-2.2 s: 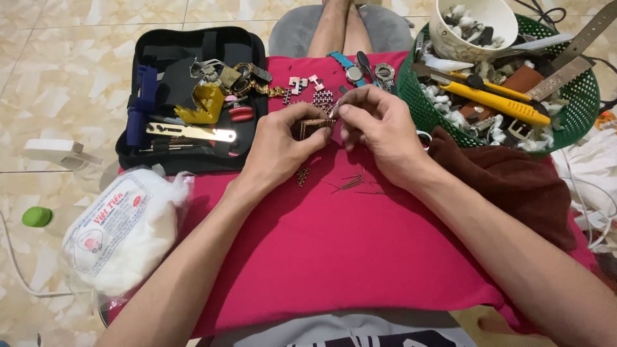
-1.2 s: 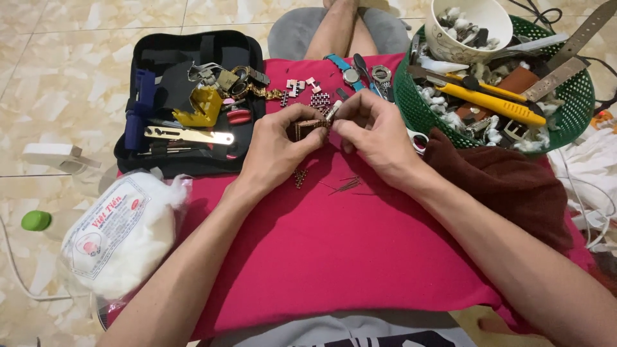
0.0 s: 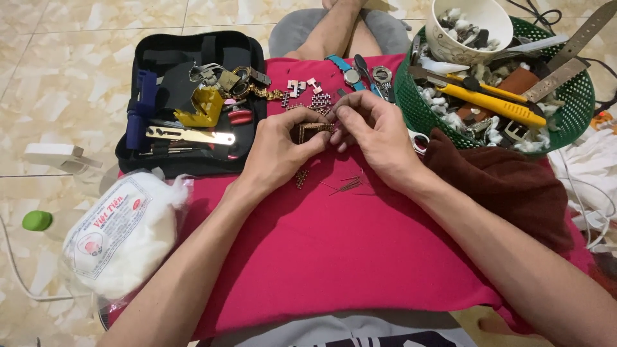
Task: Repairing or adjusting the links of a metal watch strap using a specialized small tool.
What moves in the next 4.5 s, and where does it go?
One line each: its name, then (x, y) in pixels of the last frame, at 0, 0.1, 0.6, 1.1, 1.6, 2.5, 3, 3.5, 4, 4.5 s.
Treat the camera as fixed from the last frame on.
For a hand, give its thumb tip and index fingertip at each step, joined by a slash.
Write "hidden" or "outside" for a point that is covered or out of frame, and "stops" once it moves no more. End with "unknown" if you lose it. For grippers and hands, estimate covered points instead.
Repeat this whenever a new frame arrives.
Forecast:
small watchmaker's hammer: (334, 110) (334, 110) (334, 110) (334, 110) (334, 110) (334, 110) (334, 110) (334, 110) (343, 116) (349, 115)
right hand: (342, 107)/(335, 109) (341, 108)/(335, 108) (335, 115)/(330, 115) (335, 121)/(329, 115) (331, 128)/(330, 113) (332, 126)/(328, 120) (332, 127)/(327, 121) (331, 129)/(328, 123) (351, 111)/(349, 107) (354, 117)/(358, 114)

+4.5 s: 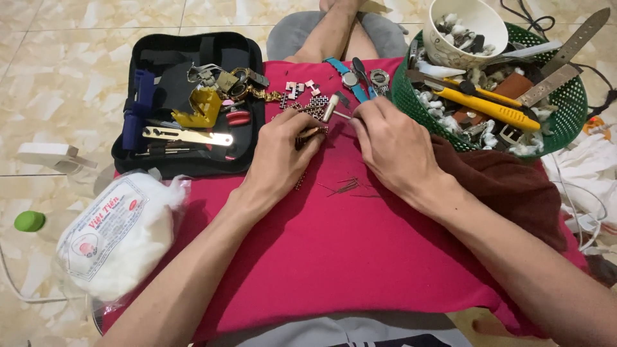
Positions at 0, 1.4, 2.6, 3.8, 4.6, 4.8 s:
rose-gold square watch with metal strap: (309, 135) (309, 134) (301, 124) (311, 121) (302, 110) (301, 108)
small watchmaker's hammer: (349, 118) (348, 123) (359, 113) (367, 130) stops
left hand: (320, 137)/(325, 130) (322, 137)/(322, 130) (312, 118)/(320, 112) (307, 106)/(312, 103) (282, 98)/(288, 101) (279, 96)/(284, 99)
right hand: (354, 120)/(357, 117) (351, 123)/(353, 121) (366, 115)/(362, 111) (320, 176)/(327, 174) (323, 176)/(330, 172) (324, 174)/(325, 168)

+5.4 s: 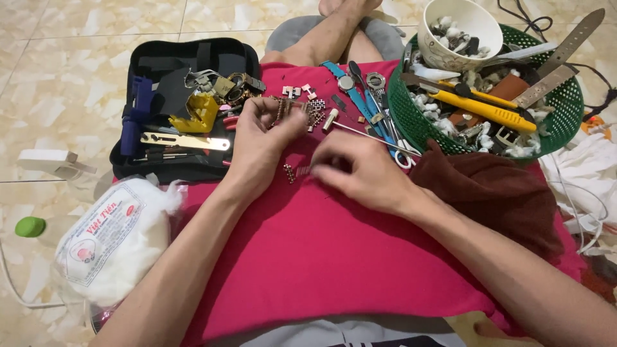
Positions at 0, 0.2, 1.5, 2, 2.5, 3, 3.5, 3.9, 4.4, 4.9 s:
rose-gold square watch with metal strap: (285, 112) (284, 121) (301, 133) (303, 134) (305, 136) stops
short metal strap link piece: (304, 171) (322, 136) (327, 132) (324, 133) (326, 135) hidden hidden hidden hidden hidden
left hand: (300, 110)/(280, 104) (311, 126)/(287, 101) (325, 143)/(319, 120) (324, 147)/(324, 125) (322, 145)/(324, 130) (317, 142)/(322, 131) (317, 141)/(320, 127) (316, 140)/(320, 127) (318, 142)/(323, 129) (319, 144)/(323, 131)
right hand: (319, 172)/(313, 165) (334, 145)/(330, 134) (337, 136)/(334, 125) (331, 141)/(330, 128) (331, 141)/(327, 127) (327, 193)/(329, 184) (328, 188)/(331, 182) (326, 189)/(328, 186) (328, 168)/(317, 169) (344, 133)/(337, 125)

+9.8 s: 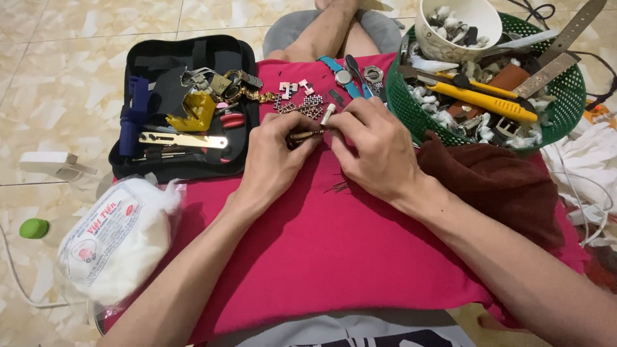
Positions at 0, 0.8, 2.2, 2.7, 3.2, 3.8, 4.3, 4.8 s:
small watchmaker's hammer: (329, 115) (341, 115) (342, 115) (339, 124) (342, 117) (328, 111) (350, 144) (350, 144)
small white-handled scissors: hidden hidden hidden hidden hidden (400, 137) (400, 137) (381, 109)
right hand: (333, 126)/(326, 124) (349, 120)/(350, 116) (351, 116)/(347, 120) (347, 126)/(344, 126) (355, 118)/(349, 120) (353, 144)/(331, 120) (386, 157)/(385, 126) (384, 140)/(375, 129)

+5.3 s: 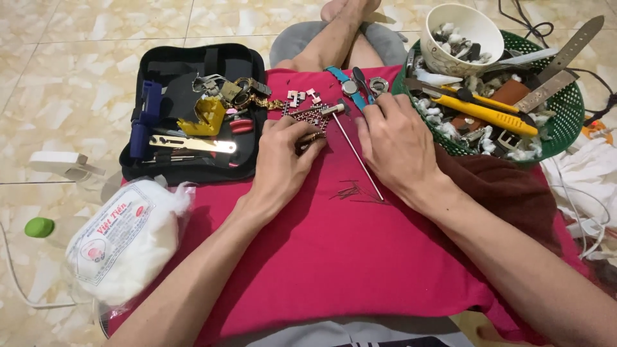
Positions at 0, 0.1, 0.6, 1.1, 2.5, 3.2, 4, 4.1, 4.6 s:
rose-gold square watch with metal strap: (309, 140) (309, 139) (306, 136) (302, 136) (294, 125) (302, 129) (304, 133) stops
short metal strap link piece: hidden hidden hidden hidden (302, 182) (328, 135) (327, 131) stops
left hand: (322, 142)/(322, 135) (322, 141)/(323, 132) (322, 140)/(323, 130) (321, 137)/(320, 125) (313, 126)/(314, 113) (319, 133)/(319, 121) (323, 140)/(323, 124) stops
right hand: (357, 117)/(368, 115) (353, 120)/(359, 112) (338, 160)/(337, 160) (338, 203)/(341, 193) (312, 185)/(314, 177) (334, 139)/(329, 126) stops

